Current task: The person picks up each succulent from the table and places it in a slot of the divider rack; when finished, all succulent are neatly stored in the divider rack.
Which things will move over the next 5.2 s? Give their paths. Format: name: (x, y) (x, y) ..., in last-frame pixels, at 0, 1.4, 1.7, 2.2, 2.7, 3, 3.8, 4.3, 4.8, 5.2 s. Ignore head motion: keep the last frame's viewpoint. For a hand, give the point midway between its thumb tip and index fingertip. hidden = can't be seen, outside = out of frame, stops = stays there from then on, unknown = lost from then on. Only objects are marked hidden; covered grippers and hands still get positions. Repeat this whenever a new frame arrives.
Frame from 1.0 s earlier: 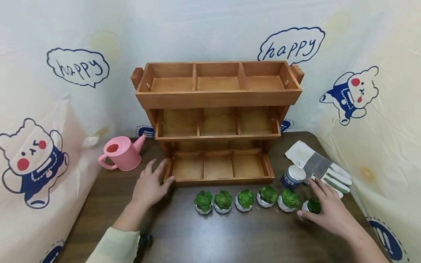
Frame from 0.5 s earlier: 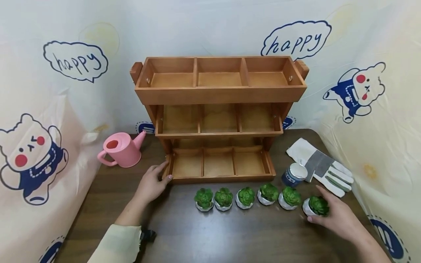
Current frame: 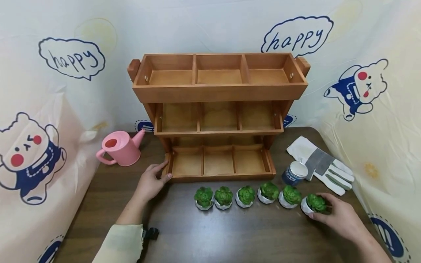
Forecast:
green succulent in white pot: (314, 205) (300, 179) (289, 175) (272, 169) (259, 162) (254, 160) (250, 162) stops
right hand: (307, 206) (293, 180) (282, 176) (265, 169) (252, 163) (248, 161) (244, 162) (245, 161) (251, 160) (256, 162)

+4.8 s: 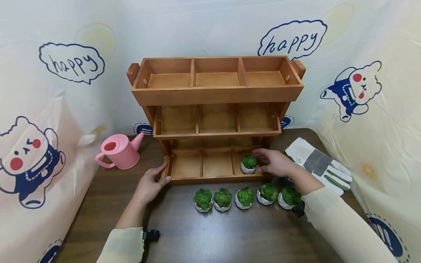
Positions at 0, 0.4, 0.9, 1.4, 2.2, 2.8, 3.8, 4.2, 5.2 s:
green succulent in white pot: (289, 198) (289, 198) (289, 198) (289, 198) (289, 198) (289, 197) (288, 192) (286, 189) (277, 180)
right hand: (249, 161) (254, 163) (261, 167) (268, 176) (277, 194) (281, 197) (280, 192) (279, 189) (270, 179)

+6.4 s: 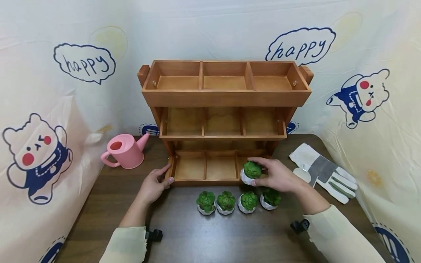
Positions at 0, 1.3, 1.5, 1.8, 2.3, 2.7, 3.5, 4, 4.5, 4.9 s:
green succulent in white pot: (251, 172) (228, 167) (225, 167) stops
right hand: (243, 172) (220, 165) (218, 166) (216, 167) (215, 169) (215, 167) (219, 165) (224, 167) (231, 170) (237, 174)

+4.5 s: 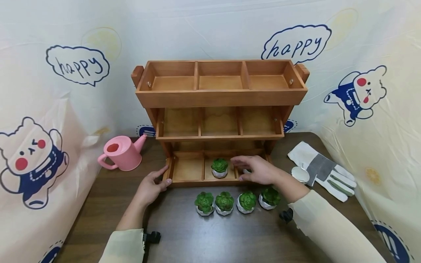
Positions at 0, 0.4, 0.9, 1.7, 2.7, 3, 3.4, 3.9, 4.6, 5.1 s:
green succulent in white pot: (269, 198) (269, 198) (269, 198) (269, 198) (270, 198) (271, 199) (271, 196) (270, 190) (262, 180) (250, 176)
right hand: (228, 170) (235, 174) (242, 181) (257, 193) (262, 197) (263, 200) (264, 198) (262, 191) (253, 182) (241, 178)

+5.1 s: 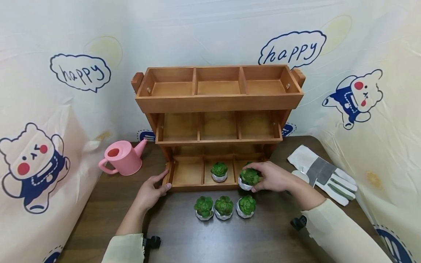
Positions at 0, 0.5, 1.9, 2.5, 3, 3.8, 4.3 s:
green succulent in white pot: (248, 179) (239, 177) (210, 171) (198, 169) (193, 171) (187, 175) (188, 174)
right hand: (240, 181) (231, 179) (203, 173) (191, 170) (186, 173) (181, 176) (181, 173)

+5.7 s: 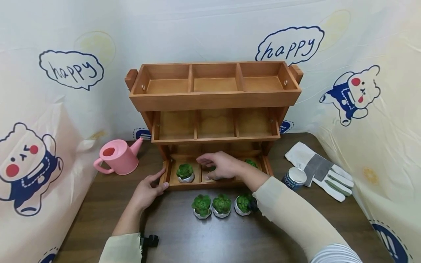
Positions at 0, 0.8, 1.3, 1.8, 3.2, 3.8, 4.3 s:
right hand: (194, 170) (206, 180) (215, 189) (224, 197) (239, 205) (241, 206) (244, 199)

